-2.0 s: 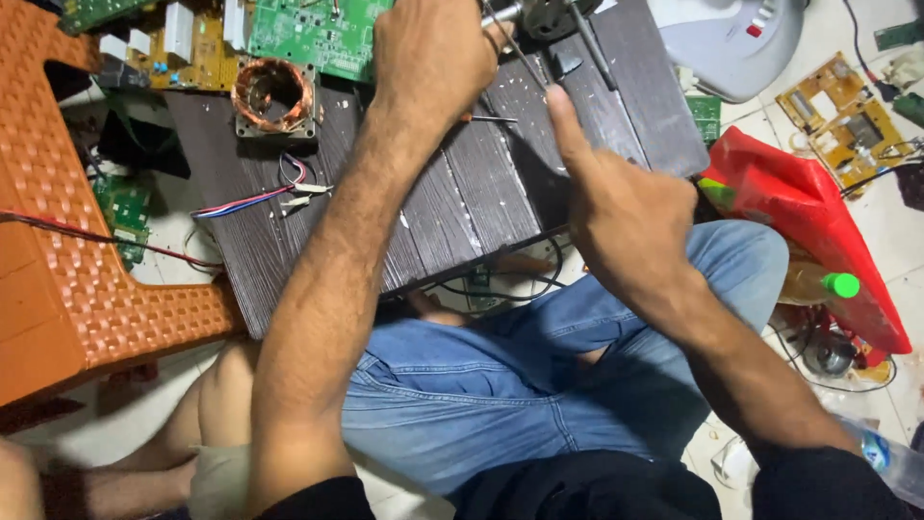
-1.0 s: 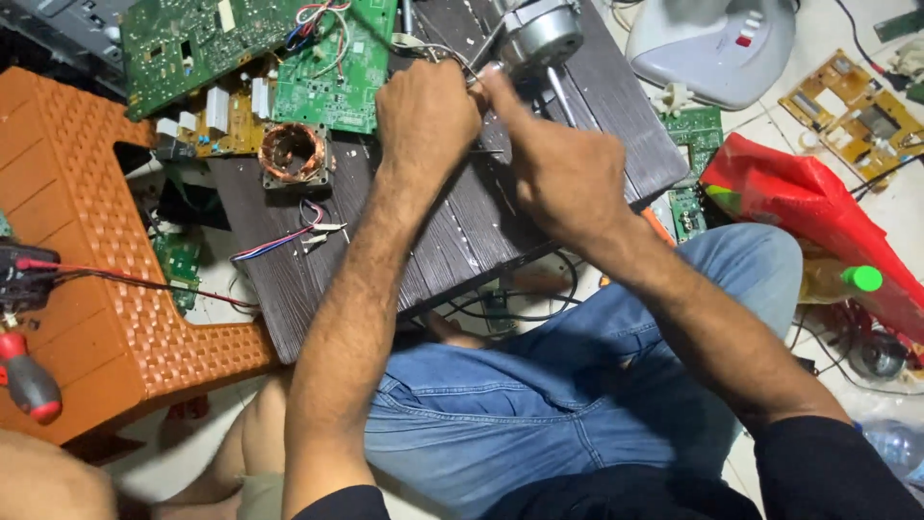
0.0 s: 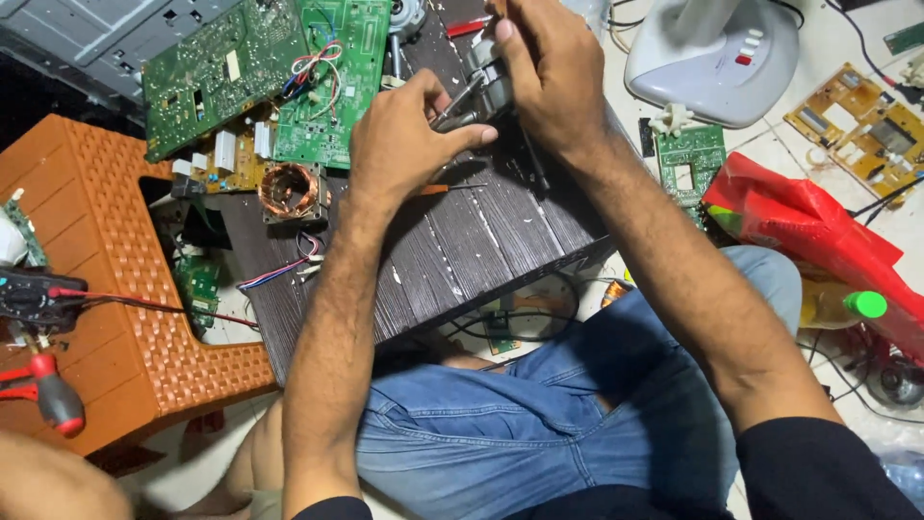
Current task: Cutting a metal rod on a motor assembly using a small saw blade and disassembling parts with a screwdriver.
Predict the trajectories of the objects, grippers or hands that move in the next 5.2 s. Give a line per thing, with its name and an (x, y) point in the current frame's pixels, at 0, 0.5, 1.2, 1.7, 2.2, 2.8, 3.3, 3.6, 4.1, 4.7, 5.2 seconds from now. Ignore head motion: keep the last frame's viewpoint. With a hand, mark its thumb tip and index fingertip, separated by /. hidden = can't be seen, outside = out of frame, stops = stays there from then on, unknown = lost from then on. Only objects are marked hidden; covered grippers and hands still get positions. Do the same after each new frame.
silver fan motor with metal rods: (497, 72) (493, 94) (491, 96) (472, 86) (473, 81) (459, 75) (453, 89) (463, 95) stops
orange hacksaw blade: (500, 7) (483, 14) (473, 20) outside outside (371, 7) (410, 41) (424, 53) (405, 44) (427, 50) (436, 57)
left hand: (490, 134)/(440, 114) (507, 154)/(451, 108) (499, 140)/(450, 110) (465, 132)/(446, 138) (465, 120)/(453, 128) (463, 113)/(457, 110) (467, 145)/(436, 130) (454, 145)/(438, 146) (449, 137)/(440, 141) (453, 127)/(444, 129) (447, 129)/(444, 124)
right hand: (502, 29)/(502, 18) (492, 44)/(482, 23) (493, 59)/(489, 46) (468, 31)/(471, 44) (474, 39)/(459, 41) (444, 49)/(427, 36) (446, 66)/(425, 47) (450, 72)/(433, 45) (465, 70)/(447, 38) stops

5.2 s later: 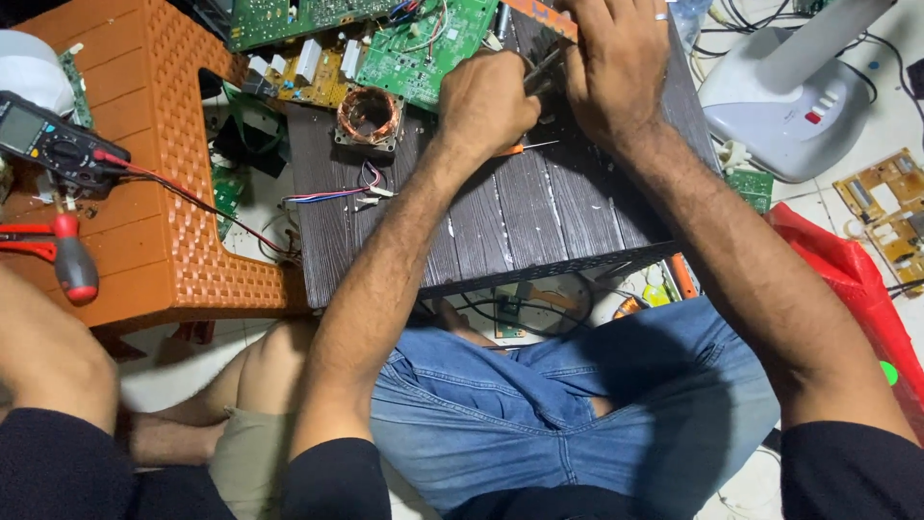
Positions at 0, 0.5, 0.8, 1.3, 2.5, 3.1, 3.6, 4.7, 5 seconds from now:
silver fan motor with metal rods: (556, 66) (555, 57) (585, 35) (597, 41) (602, 53) (614, 44) (622, 45) (605, 72) (607, 63)
orange hacksaw blade: (546, 16) (549, 13) (599, 117) (597, 126) (544, 70) (547, 42) (542, 31) (567, 92) (578, 87)
left hand: (517, 101)/(515, 95) (521, 95)/(510, 87) (527, 91)/(502, 90) (536, 89)/(515, 89) (543, 95)/(522, 89) (547, 90)/(524, 80) (536, 76)/(529, 82) (537, 94)/(521, 89) (543, 88)/(523, 83)
right hand: (566, 35)/(565, 3) (564, 43)/outside (599, 152)/(590, 109) (630, 215)/(622, 159) (582, 148)/(577, 93) (584, 141)/(580, 75) (587, 120)/(580, 53) (603, 169)/(596, 112) (607, 169)/(614, 109)

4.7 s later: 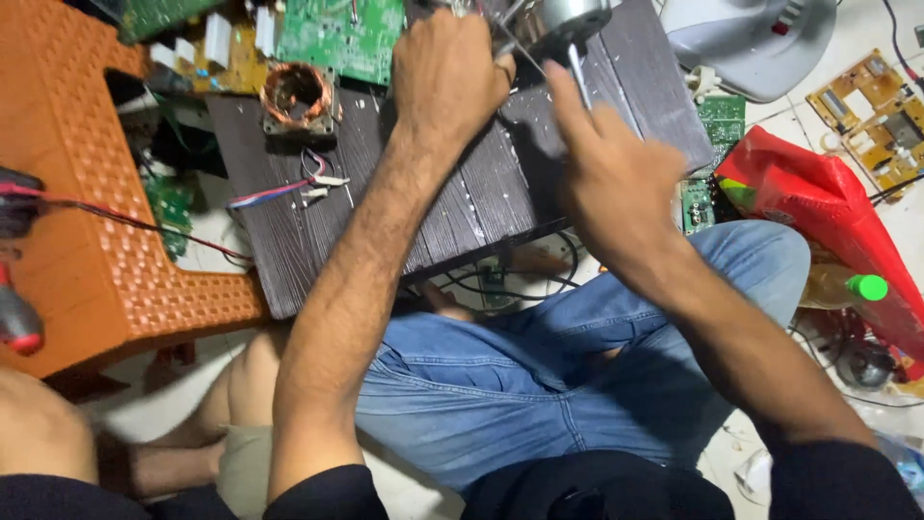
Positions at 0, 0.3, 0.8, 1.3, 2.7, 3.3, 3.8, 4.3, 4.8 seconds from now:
silver fan motor with metal rods: (564, 14) (565, 2) outside outside outside outside (553, 8) (548, 14) (561, 17)
orange hacksaw blade: (520, 48) (531, 40) outside outside outside outside (502, 0) (514, 57) (547, 71)
left hand: (490, 50)/(472, 48) (496, 43)/(473, 40) (477, 47)/(464, 48) (484, 36)/(474, 43) (503, 46)/(477, 44) (488, 53)/(460, 55) (488, 70)/(455, 73) (483, 66)/(452, 61) (488, 48)/(473, 44)
right hand: (573, 133)/(556, 67) (576, 133)/(576, 62) (544, 87)/(524, 8) (545, 80)/(521, 6) (558, 98)/(539, 14) (549, 97)/(530, 34) (552, 112)/(544, 45) (582, 146)/(554, 75) (618, 176)/(598, 115)

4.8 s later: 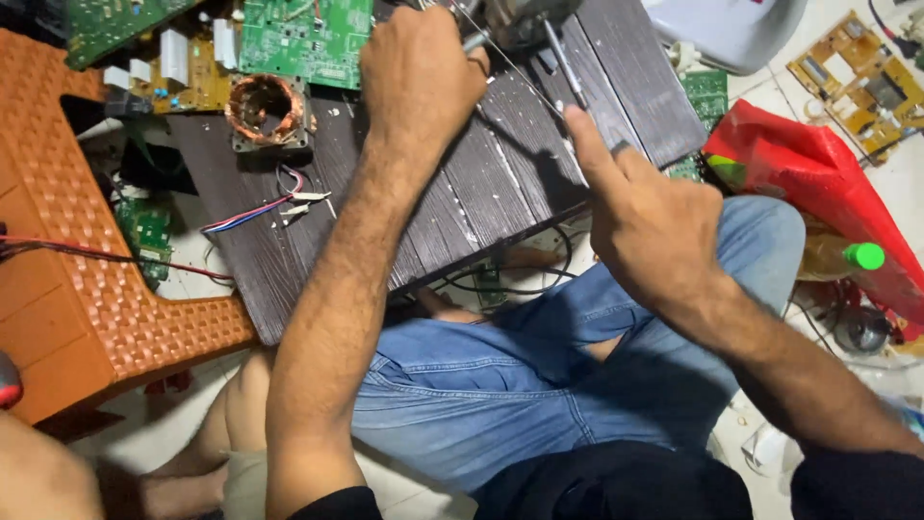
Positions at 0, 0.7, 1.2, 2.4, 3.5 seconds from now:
silver fan motor with metal rods: (531, 13) (513, 31) (516, 31) (529, 19) outside
orange hacksaw blade: (520, 69) (505, 74) (518, 77) (505, 62) (464, 21)
right hand: (600, 170)/(575, 111) (593, 180)/(566, 108) (614, 174)/(578, 109) (582, 149)/(550, 83) (545, 133)/(521, 56)

